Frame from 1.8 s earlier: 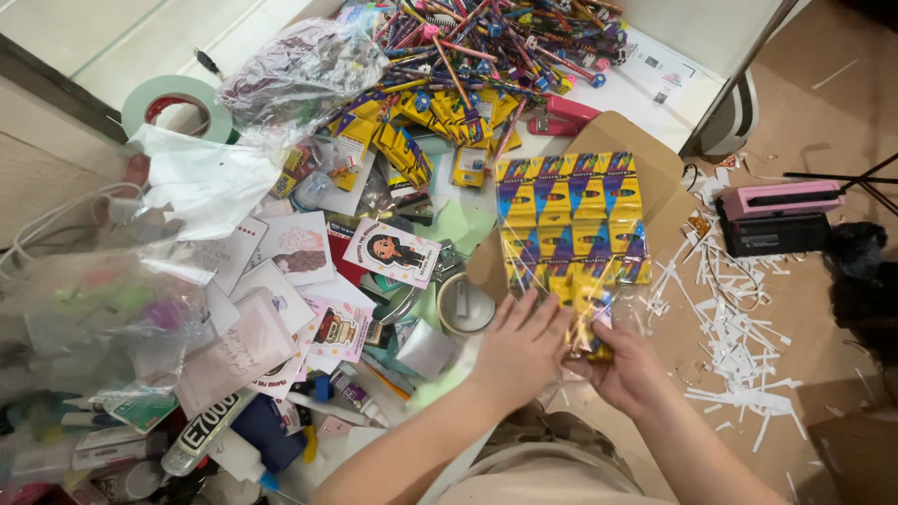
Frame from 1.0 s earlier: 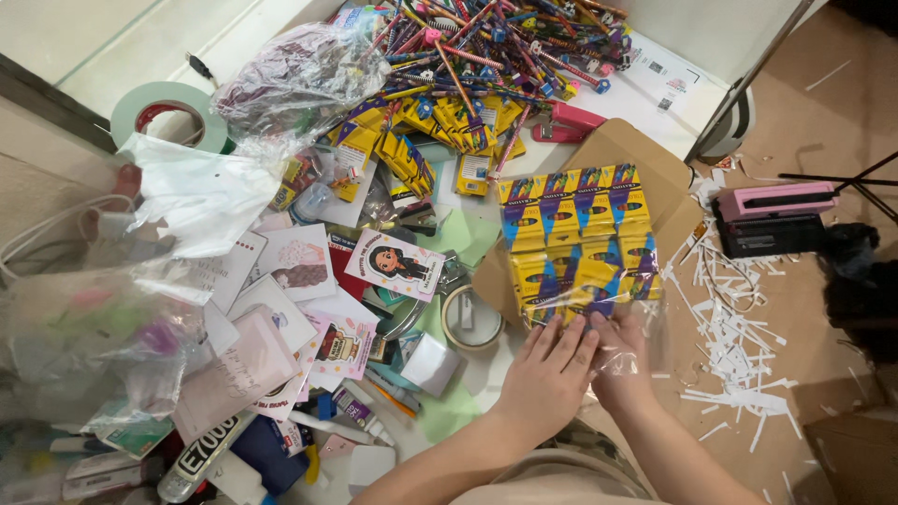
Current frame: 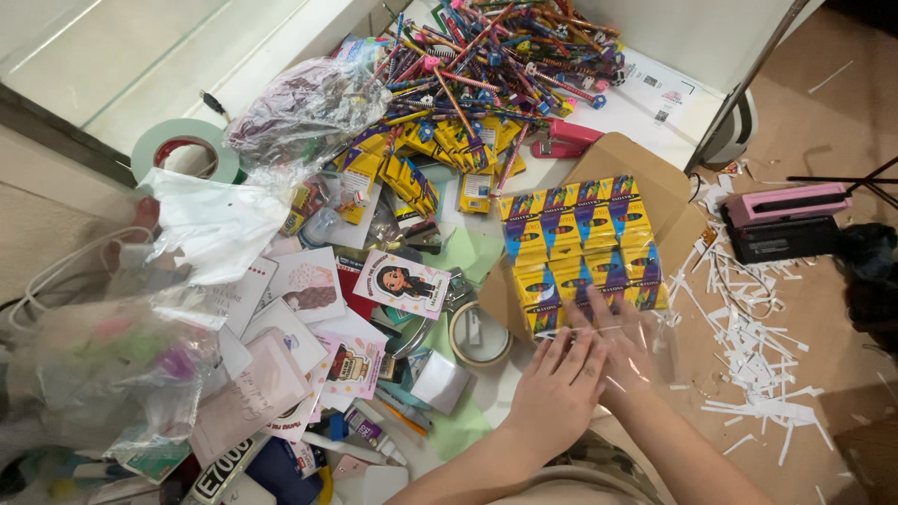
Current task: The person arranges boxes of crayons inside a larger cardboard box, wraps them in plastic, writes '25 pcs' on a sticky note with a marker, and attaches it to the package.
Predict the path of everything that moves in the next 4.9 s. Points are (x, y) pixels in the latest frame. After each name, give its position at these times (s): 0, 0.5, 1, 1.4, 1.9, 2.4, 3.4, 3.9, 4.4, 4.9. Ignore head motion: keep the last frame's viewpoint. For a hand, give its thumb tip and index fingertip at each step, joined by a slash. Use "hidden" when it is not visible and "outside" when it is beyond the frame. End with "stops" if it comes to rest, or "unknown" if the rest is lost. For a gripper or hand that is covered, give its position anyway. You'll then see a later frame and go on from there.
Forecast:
bunch of yellow crayon boxes: (408, 184) (408, 184) (408, 184) (408, 184) (404, 171) (462, 201) (662, 439) (610, 314) (614, 278) (616, 269)
left hand: (601, 379)/(601, 345) (593, 387)/(601, 356) (586, 390)/(600, 358) (588, 389)/(588, 352) (424, 177)/(417, 168) (467, 225)/(468, 203) (636, 360)/(656, 347) (659, 354)/(657, 363) (668, 330)/(670, 333) (598, 271)/(606, 255)
right hand: (566, 336)/(567, 304) (561, 348)/(575, 313) (577, 348)/(582, 330) (557, 366)/(562, 332) (564, 363)/(570, 324) (578, 391)/(577, 355) (681, 460)/(661, 430) (605, 369)/(611, 345) (609, 337)/(637, 314) (603, 314)/(647, 285)

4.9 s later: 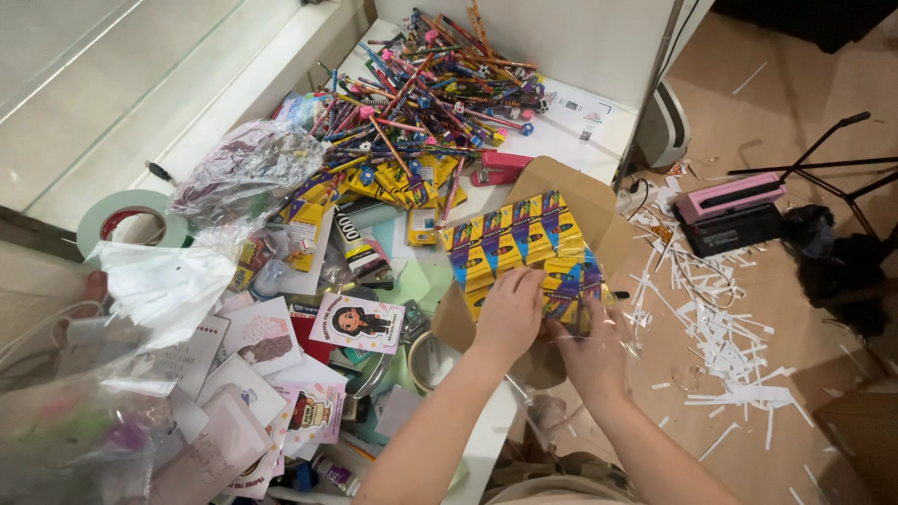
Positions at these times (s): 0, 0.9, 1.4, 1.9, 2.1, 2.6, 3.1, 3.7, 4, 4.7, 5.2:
clear plastic bag of crayon boxes: (530, 286) (536, 285) (522, 264) (524, 261) (522, 261) (526, 257) (527, 265) (530, 274) (529, 275) (529, 273) (533, 282)
bunch of yellow crayon boxes: (561, 285) (572, 280) (565, 265) (569, 259) (569, 256) hidden hidden hidden hidden hidden hidden
left hand: (539, 290)/(545, 274) (558, 313)/(559, 277) (536, 287)/(538, 253) (549, 297)/(541, 252) (550, 294)/(545, 254) (582, 299)/(570, 261) (588, 345)/(581, 290) (555, 286)/(562, 261) (549, 279)/(556, 258) (566, 301)/(568, 268) (551, 298)/(560, 270)
right hand: (555, 328)/(590, 296) (585, 322)/(588, 291) (566, 331)/(568, 294) (569, 316)/(567, 279) (568, 304)/(567, 276) (574, 323)/(572, 303) (559, 343)/(558, 300) (573, 352)/(571, 309) (558, 352)/(539, 324) (545, 369)/(521, 343) (559, 381)/(542, 363)

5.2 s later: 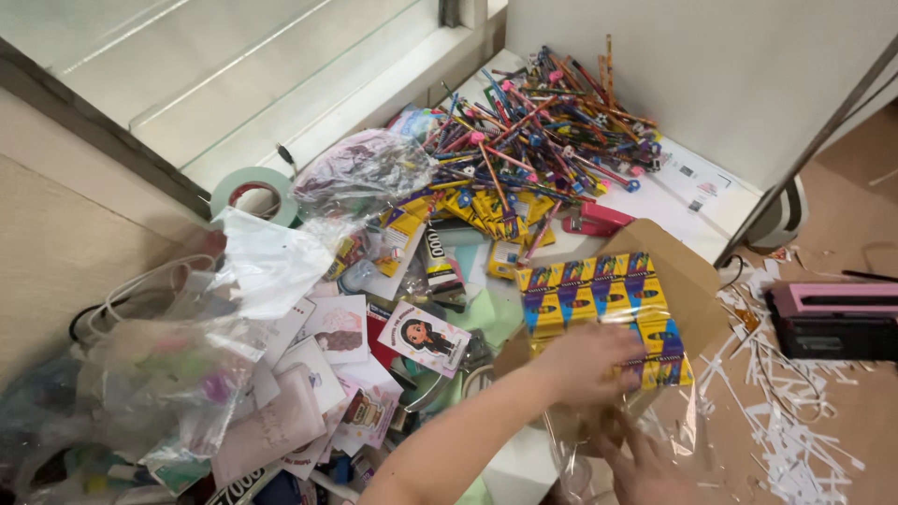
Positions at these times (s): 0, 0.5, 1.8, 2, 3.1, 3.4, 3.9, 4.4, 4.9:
bunch of yellow crayon boxes: hidden (491, 213) outside (624, 454) (607, 375) (601, 371) (603, 368) (599, 365) (591, 361)
left hand: (628, 372)/(641, 344) (515, 227)/(478, 222) (613, 464)/(615, 422) (619, 465)/(618, 419) (614, 467)/(617, 427) stops

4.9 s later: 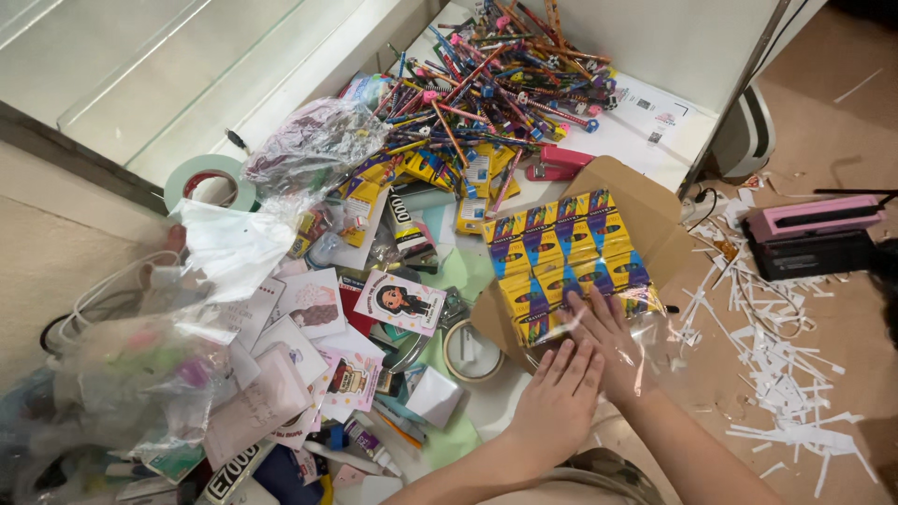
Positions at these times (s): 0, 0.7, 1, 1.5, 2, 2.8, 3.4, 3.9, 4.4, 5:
yellow and blue crayon box: (471, 215) (471, 215) (473, 206) (474, 215) (475, 223) (710, 356) (644, 343) (628, 321) (609, 305) (614, 286)
left hand: (598, 393)/(599, 357) (593, 408)/(595, 361) (480, 223)/(474, 218) (465, 228)/(462, 220) (473, 241)/(470, 220) (673, 406)/(660, 348) (655, 353)/(637, 312) (654, 371)/(660, 364) (672, 354)/(675, 352) (652, 362)/(675, 347)
right hand: (562, 347)/(558, 313) (547, 355)/(561, 308) (583, 408)/(578, 388) (611, 412)/(601, 386) (612, 436)/(600, 413) (722, 404)/(712, 391) (635, 399)/(628, 402) (662, 393)/(649, 378) (608, 357)/(614, 342) (599, 339)/(620, 311)

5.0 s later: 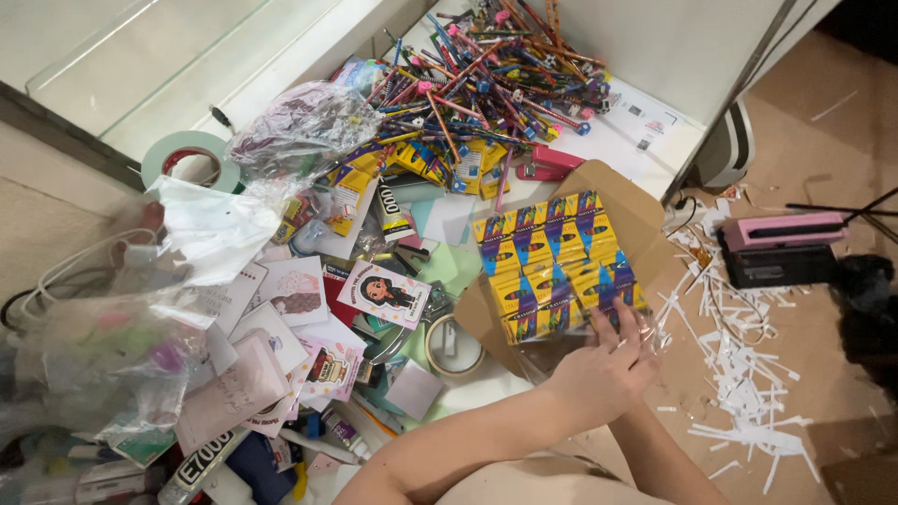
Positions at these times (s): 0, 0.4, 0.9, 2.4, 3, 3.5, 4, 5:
yellow and blue crayon box: hidden hidden hidden (442, 217) (665, 411) (622, 316) (631, 307) (637, 319)
left hand: (627, 364)/(649, 351) (632, 350)/(631, 320) (599, 345)/(594, 286) (456, 244)/(451, 240) (631, 346)/(653, 326) (642, 358)/(641, 363) (652, 362)/(653, 359) (613, 293)/(603, 270)
right hand: (577, 339)/(599, 313) (577, 347)/(609, 313) (575, 347)/(593, 307) (597, 407)/(590, 390) (669, 442)/(659, 431) (616, 363)/(627, 364) (647, 333)/(651, 323) (627, 349)/(619, 332)

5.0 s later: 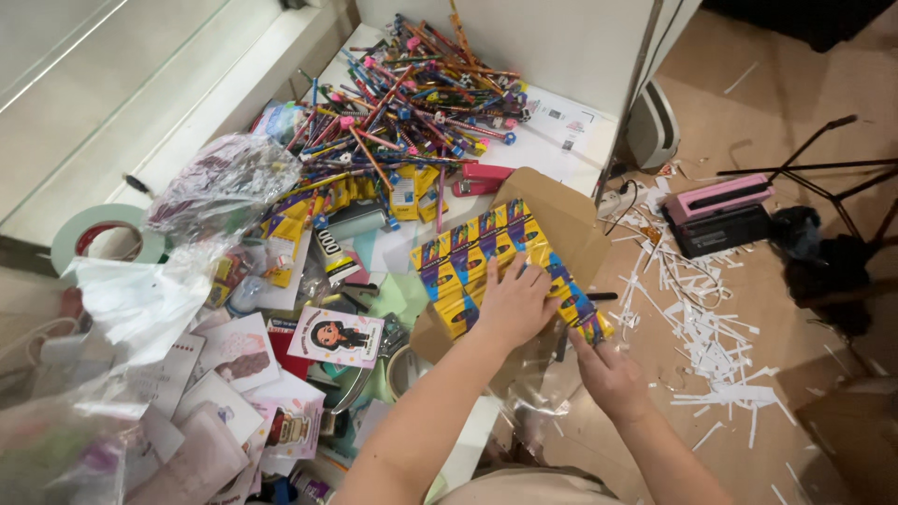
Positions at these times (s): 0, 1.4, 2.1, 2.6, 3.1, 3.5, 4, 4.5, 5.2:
yellow and blue crayon box: (586, 318) (586, 318) (596, 319) (598, 317) (600, 310) (595, 309) (569, 293) (585, 301) (576, 287)
left hand: (559, 299)/(546, 277) (553, 309)/(545, 280) (558, 303)/(549, 284) (558, 306)/(548, 286) (554, 310)/(547, 290) (579, 334)/(566, 287) (619, 332)/(624, 341) (583, 293)/(592, 273) (496, 272)/(504, 261)
right hand: (583, 349)/(572, 334) (589, 350)/(589, 345) (593, 340)/(591, 337) (578, 319)/(589, 323) (586, 310)/(591, 315) (586, 322)/(581, 317) (603, 343)/(609, 337) (586, 334)/(598, 324) (547, 332)/(539, 305)

